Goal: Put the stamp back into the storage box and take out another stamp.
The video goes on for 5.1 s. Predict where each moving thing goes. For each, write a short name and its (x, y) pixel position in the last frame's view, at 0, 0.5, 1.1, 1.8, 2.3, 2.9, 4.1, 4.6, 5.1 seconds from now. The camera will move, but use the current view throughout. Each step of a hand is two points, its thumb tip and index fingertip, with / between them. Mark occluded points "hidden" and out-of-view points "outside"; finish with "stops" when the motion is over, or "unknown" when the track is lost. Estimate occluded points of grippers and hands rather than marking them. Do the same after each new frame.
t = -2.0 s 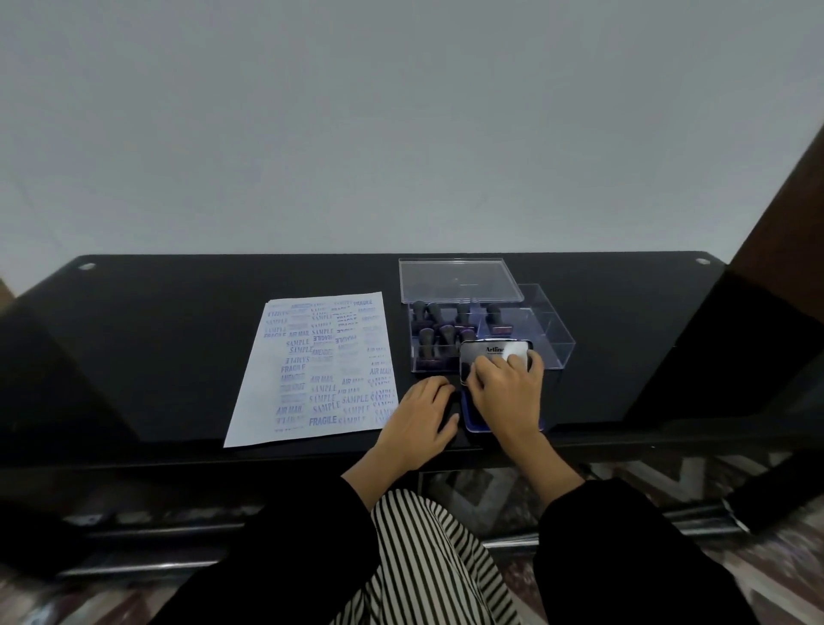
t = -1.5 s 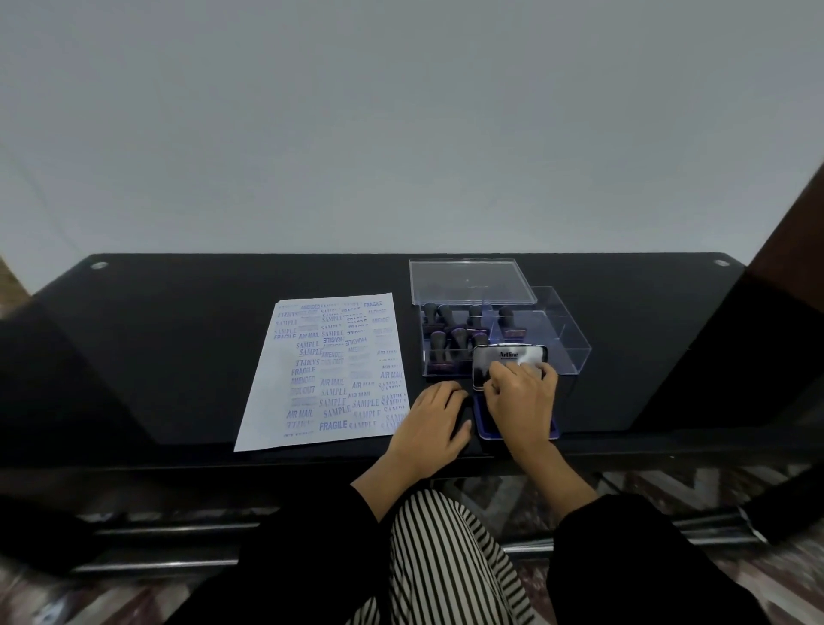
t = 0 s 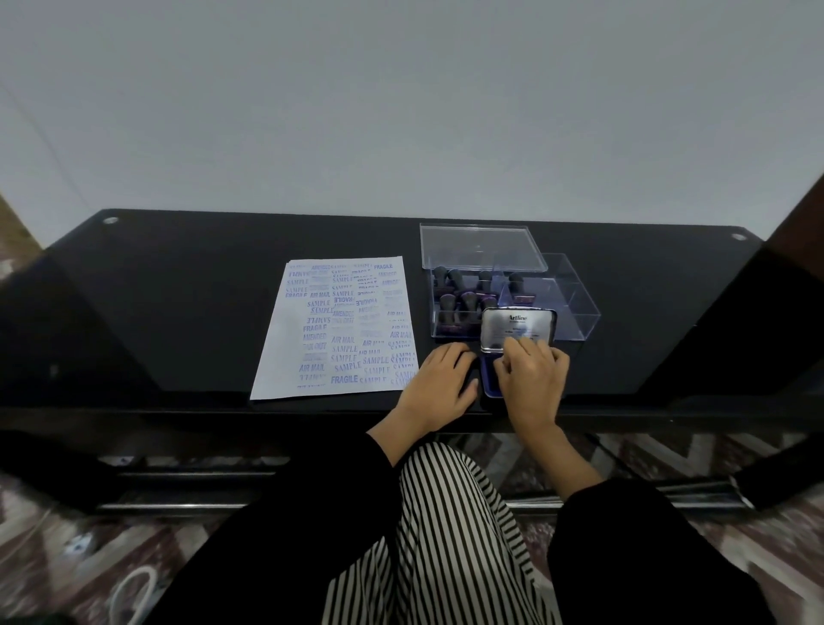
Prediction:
dark rubber stamp (FRAGILE): hidden hidden hidden (377, 305) (295, 289) (290, 297) stops
left hand: (479, 377)/(470, 360) (479, 376)/(470, 359) (480, 377)/(471, 359) (304, 268)/(312, 258) (258, 295)/(258, 279) (269, 300)/(261, 280) stops
right hand: (511, 370)/(508, 369) (508, 371)/(506, 368) (504, 365)/(501, 360) (381, 276)/(381, 291) (284, 249)/(298, 267) (284, 262)/(293, 274) (296, 286)/(289, 286) (290, 295)/(289, 297) (301, 268)/(299, 278)

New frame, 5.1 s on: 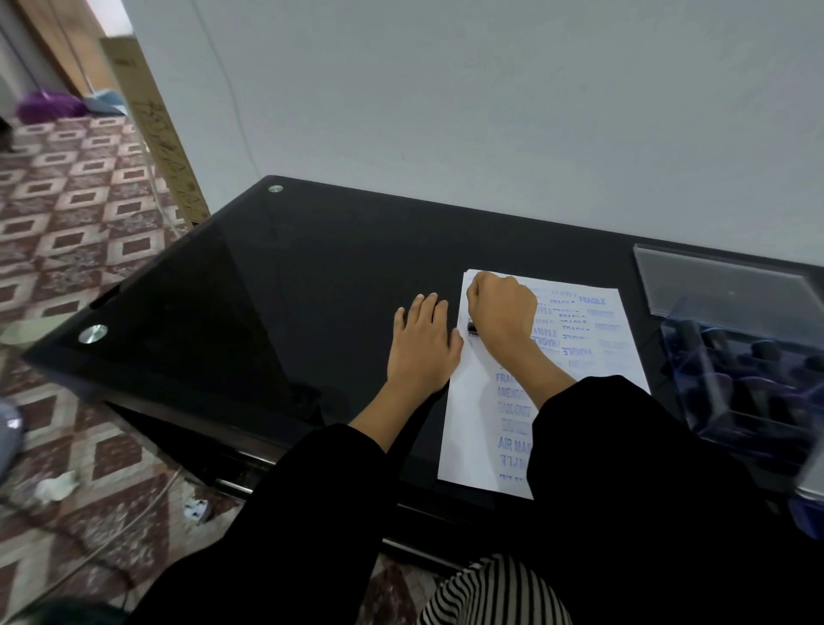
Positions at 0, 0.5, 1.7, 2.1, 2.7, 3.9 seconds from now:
dark rubber stamp (FRAGILE): (474, 327) (495, 315) outside outside outside hidden
left hand: (452, 325)/(442, 296) (453, 325)/(441, 295) outside outside outside outside
right hand: (491, 286)/(488, 300) (508, 269)/(512, 291) outside outside outside outside

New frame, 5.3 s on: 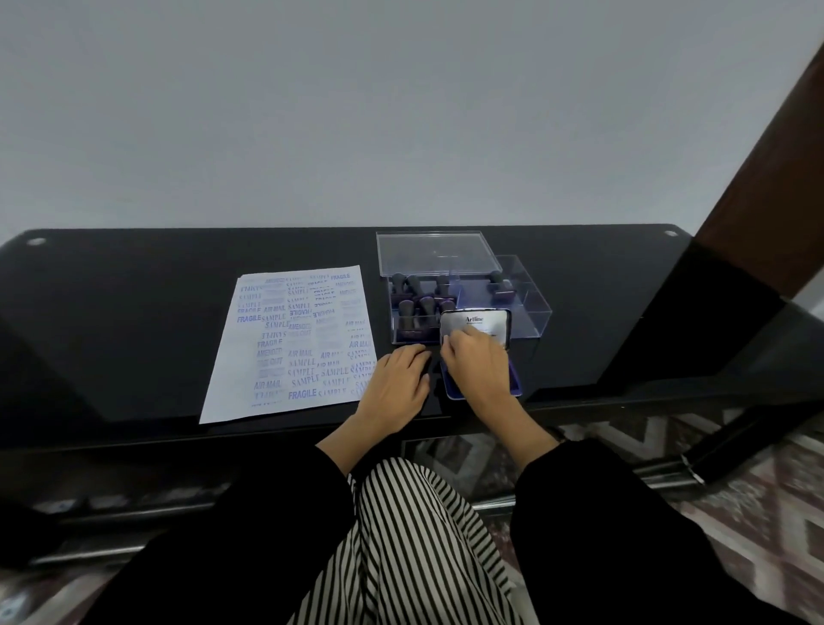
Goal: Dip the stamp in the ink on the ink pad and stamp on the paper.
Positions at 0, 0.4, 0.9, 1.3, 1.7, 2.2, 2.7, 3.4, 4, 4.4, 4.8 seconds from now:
right hand: (449, 342)/(458, 357) (454, 365)/(458, 369) (448, 335)/(449, 350) (450, 354)/(455, 362) (461, 349)/(462, 370) (450, 359)/(458, 366) (460, 357)/(462, 366) (462, 322)/(469, 349) (453, 338)/(461, 362) stops

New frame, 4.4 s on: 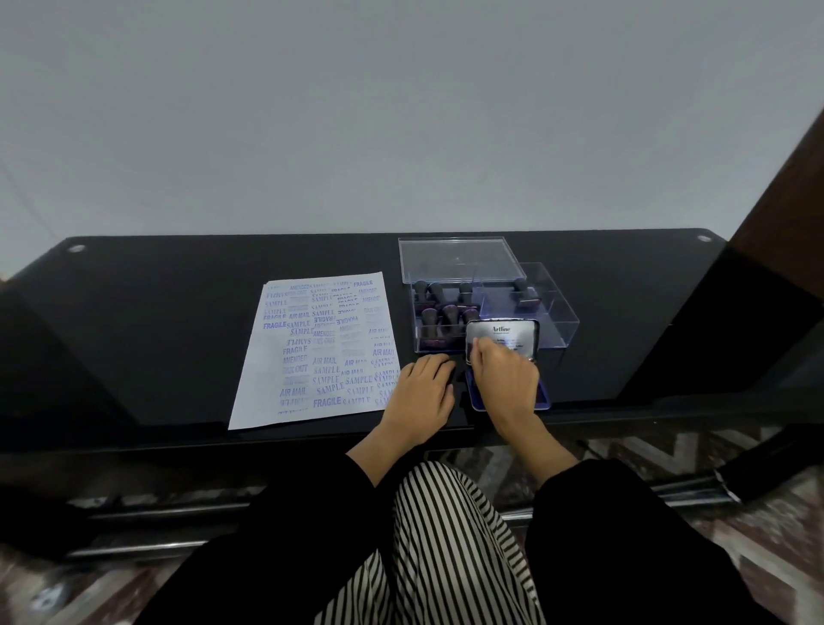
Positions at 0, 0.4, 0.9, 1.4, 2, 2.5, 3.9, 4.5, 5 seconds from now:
dark rubber stamp with blue top: hidden hidden hidden (465, 328) (284, 307) (268, 323) (266, 333) (266, 332) (273, 331)
left hand: (454, 384)/(451, 363) (455, 383)/(454, 357) (454, 379)/(450, 357) (407, 343)/(417, 340) (217, 301)/(227, 287) (241, 324)/(237, 303) (249, 328)/(238, 308) stops
right hand: (479, 356)/(487, 374) (479, 352)/(488, 381) (482, 344)/(489, 362) (465, 319)/(477, 344) (279, 272)/(288, 292) (250, 290)/(270, 307) (263, 301)/(273, 315) (262, 299)/(270, 312) (267, 291)/(275, 311)

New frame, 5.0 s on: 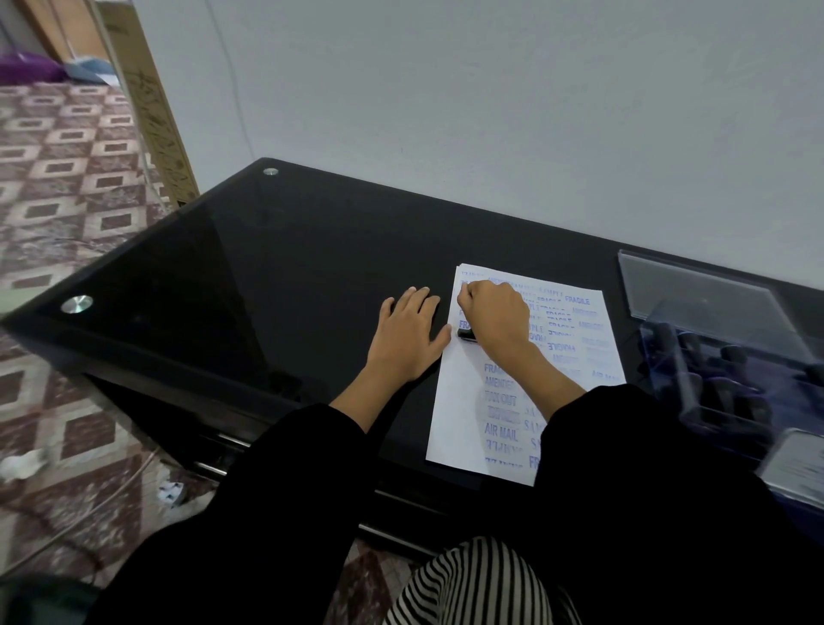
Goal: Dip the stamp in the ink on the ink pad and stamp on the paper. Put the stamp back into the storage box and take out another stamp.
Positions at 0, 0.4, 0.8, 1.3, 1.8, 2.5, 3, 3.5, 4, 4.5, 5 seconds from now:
dark rubber stamp with blue top: (466, 331) (490, 322) (549, 334) outside outside outside hidden hidden hidden outside outside
black rubber stamp with light blue top: (735, 362) (735, 362) (735, 362) (735, 362) hidden hidden hidden (731, 347) outside outside hidden
left hand: (446, 321)/(434, 289) (445, 322)/(434, 291) (445, 322)/(435, 293) (638, 290)/(631, 262) (798, 346)/(788, 310) (777, 361)/(765, 321) (724, 330)/(715, 303) (727, 333)/(720, 302) (816, 391)/(792, 358) outside/(778, 484) (769, 529)/(751, 466)
right hand: (474, 281)/(476, 309) (502, 271)/(504, 308) (552, 286)/(560, 322) (779, 271)/(802, 256) (819, 335)/outside (780, 365)/(788, 355) (730, 330)/(742, 326) (728, 332)/(744, 324) outside outside outside

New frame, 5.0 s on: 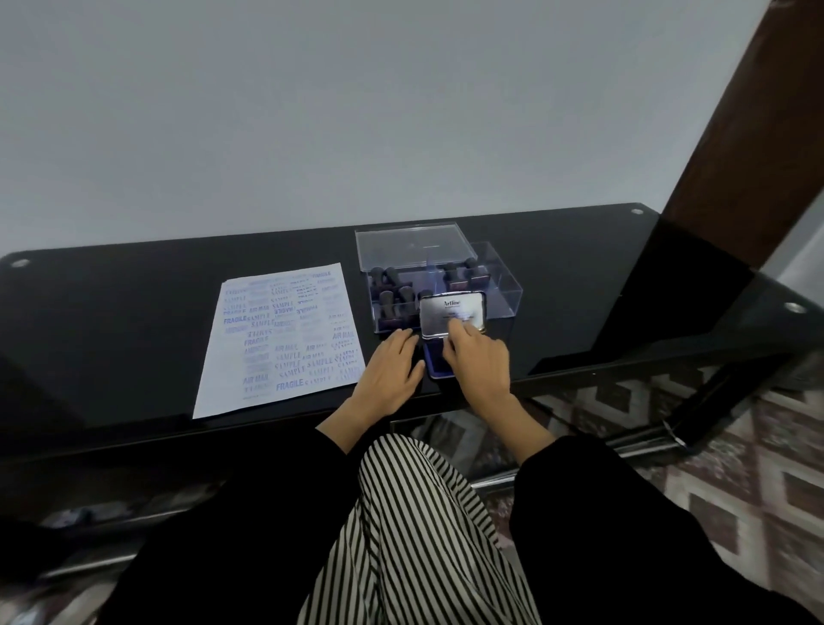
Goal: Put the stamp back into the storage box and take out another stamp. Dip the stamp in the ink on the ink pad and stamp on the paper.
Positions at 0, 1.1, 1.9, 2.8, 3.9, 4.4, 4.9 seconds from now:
black rubber stamp with light blue top: hidden hidden hidden hidden (371, 294) (241, 310) (233, 323)
left hand: (423, 358)/(415, 330) (423, 360)/(418, 334) (423, 359)/(418, 333) (423, 360)/(418, 333) (271, 296)/(287, 290) (182, 318)/(186, 303) (202, 334)/(194, 313)
right hand: (452, 349)/(458, 349) (456, 359)/(463, 360) (458, 354)/(458, 355) (455, 342)/(457, 345) (364, 284)/(372, 288) (218, 294)/(239, 297) (209, 305)/(228, 305)

